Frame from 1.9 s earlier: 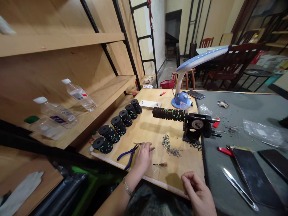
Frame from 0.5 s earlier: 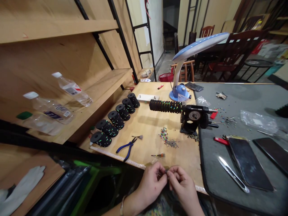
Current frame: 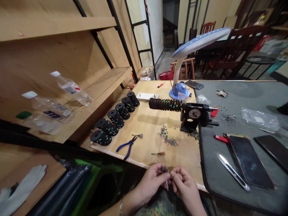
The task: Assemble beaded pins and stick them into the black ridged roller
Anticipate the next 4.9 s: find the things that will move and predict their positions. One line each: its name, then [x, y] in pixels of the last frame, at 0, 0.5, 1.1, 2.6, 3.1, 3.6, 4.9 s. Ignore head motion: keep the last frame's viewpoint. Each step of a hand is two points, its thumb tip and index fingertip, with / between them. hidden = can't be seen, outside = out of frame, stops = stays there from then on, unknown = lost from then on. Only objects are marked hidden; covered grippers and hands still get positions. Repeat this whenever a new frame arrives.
white-handled wire brush tool: [166, 178] [162, 177] [162, 172] [165, 174] [162, 173] [160, 167] [156, 171]
left hand: [173, 173]/[168, 174] [168, 171]/[164, 173] [165, 172]/[164, 176] [167, 177]/[166, 179] [164, 176]/[164, 178] [164, 169]/[165, 170] [167, 165]/[164, 168]
right hand: [171, 170]/[172, 177] [169, 175]/[171, 184] [167, 174]/[170, 183] [173, 168]/[172, 173] [172, 169]/[171, 174] [168, 174]/[168, 179] [174, 172]/[175, 179]

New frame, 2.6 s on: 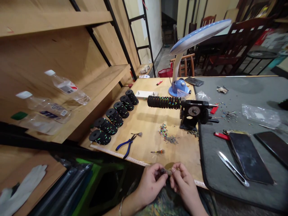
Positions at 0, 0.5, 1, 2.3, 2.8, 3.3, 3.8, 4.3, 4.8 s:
white-handled wire brush tool: [164, 172] [161, 172] [159, 166] [154, 170] [155, 167] [153, 162] [149, 158] [146, 154] [142, 150]
left hand: [167, 174]/[166, 177] [164, 174]/[164, 176] [163, 167]/[164, 167] [166, 163]/[164, 166] [165, 165]/[165, 169] [160, 159]/[161, 163] [147, 145]/[151, 142] [164, 142]/[166, 144] [165, 140]/[168, 141]
right hand: [172, 166]/[172, 171] [171, 166]/[171, 172] [167, 172]/[167, 176] [174, 169]/[175, 177] [172, 168]/[169, 154] [169, 168]/[169, 175] [176, 162]/[176, 170] [179, 169]/[178, 173] [179, 170]/[178, 175]

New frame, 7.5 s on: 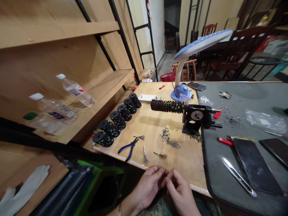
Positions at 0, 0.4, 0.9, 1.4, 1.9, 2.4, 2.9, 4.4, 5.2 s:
tiny beaded pin: hidden hidden hidden hidden [165, 173] [164, 174] [156, 157] [164, 178] hidden
left hand: [165, 169]/[163, 173] [165, 168]/[163, 172] [165, 169]/[163, 173] [166, 168]/[164, 174] [165, 170]/[166, 175] [164, 167]/[163, 172] [147, 158]/[145, 163] [159, 173]/[161, 181] [167, 163]/[162, 162]
right hand: [166, 177]/[166, 186] [166, 177]/[166, 185] [165, 177]/[166, 185] [165, 176]/[165, 185] [167, 171]/[165, 177] [166, 174]/[166, 180] [170, 162]/[165, 166] [165, 186]/[164, 193] [177, 169]/[176, 173]

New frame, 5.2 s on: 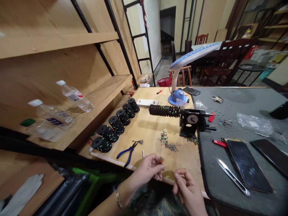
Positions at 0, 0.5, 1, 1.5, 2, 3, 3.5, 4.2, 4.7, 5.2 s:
white-handled wire brush tool: [143, 154] [143, 154] [143, 154] [147, 164] [161, 185] [160, 185] [157, 184] [157, 182] [157, 180] [157, 179]
small orange-banded brush tool: [161, 161] [158, 163] [154, 148] stops
left hand: [165, 166]/[160, 165] [161, 164]/[159, 166] [148, 149]/[152, 151] [150, 167]/[150, 170] [167, 180]/[160, 182] [167, 179]/[163, 182] [164, 176]/[160, 180] [165, 176]/[160, 180] [164, 176]/[160, 180] [165, 178]/[162, 183]
right hand: [175, 172]/[174, 176] [172, 174]/[172, 179] [175, 175]/[174, 180] [172, 175]/[171, 180] [166, 177]/[167, 183] [166, 177]/[166, 184] [164, 183]/[168, 192] [163, 181]/[166, 191] [163, 179]/[167, 190] [164, 176]/[165, 185]

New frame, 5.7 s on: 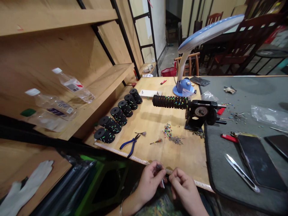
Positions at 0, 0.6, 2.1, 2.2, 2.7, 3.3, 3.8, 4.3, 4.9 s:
white-handled wire brush tool: [162, 177] [161, 176] [164, 172] [164, 172] [162, 173] [161, 171] [161, 169] [162, 171] [163, 174]
left hand: [169, 169]/[164, 172] [168, 169]/[164, 173] [170, 175]/[166, 174] [169, 176]/[167, 177] [168, 174]/[168, 176] [167, 173]/[167, 175] [166, 174]/[164, 175] [170, 172]/[168, 177] [170, 169]/[168, 175]
right hand: [168, 172]/[171, 183] [166, 173]/[170, 182] [173, 166]/[172, 173] [172, 166]/[171, 173] [171, 168]/[171, 175] [172, 167]/[172, 175] [172, 166]/[171, 173] [173, 167]/[172, 174] [169, 170]/[170, 175]

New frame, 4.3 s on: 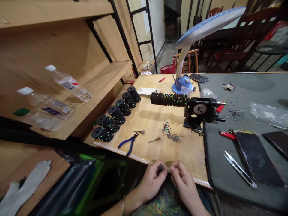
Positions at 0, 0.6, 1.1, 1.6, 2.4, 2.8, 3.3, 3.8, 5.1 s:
white-handled wire brush tool: [161, 169] [161, 172] [161, 170] [161, 172] [162, 173] [163, 173] [163, 175] [163, 172] [161, 167]
left hand: [169, 170]/[166, 174] [169, 167]/[166, 173] [166, 169]/[167, 173] [169, 173]/[167, 176] [169, 174]/[167, 177] [167, 175]/[166, 178] [170, 172]/[167, 174] [171, 168]/[168, 172] [166, 160]/[165, 165]
right hand: [172, 165]/[171, 172] [168, 168]/[168, 173] [170, 167]/[170, 174] [169, 170]/[170, 177] [170, 168]/[171, 177] [171, 168]/[172, 177] [174, 164]/[175, 172] [174, 164]/[175, 172] [170, 168]/[170, 165]

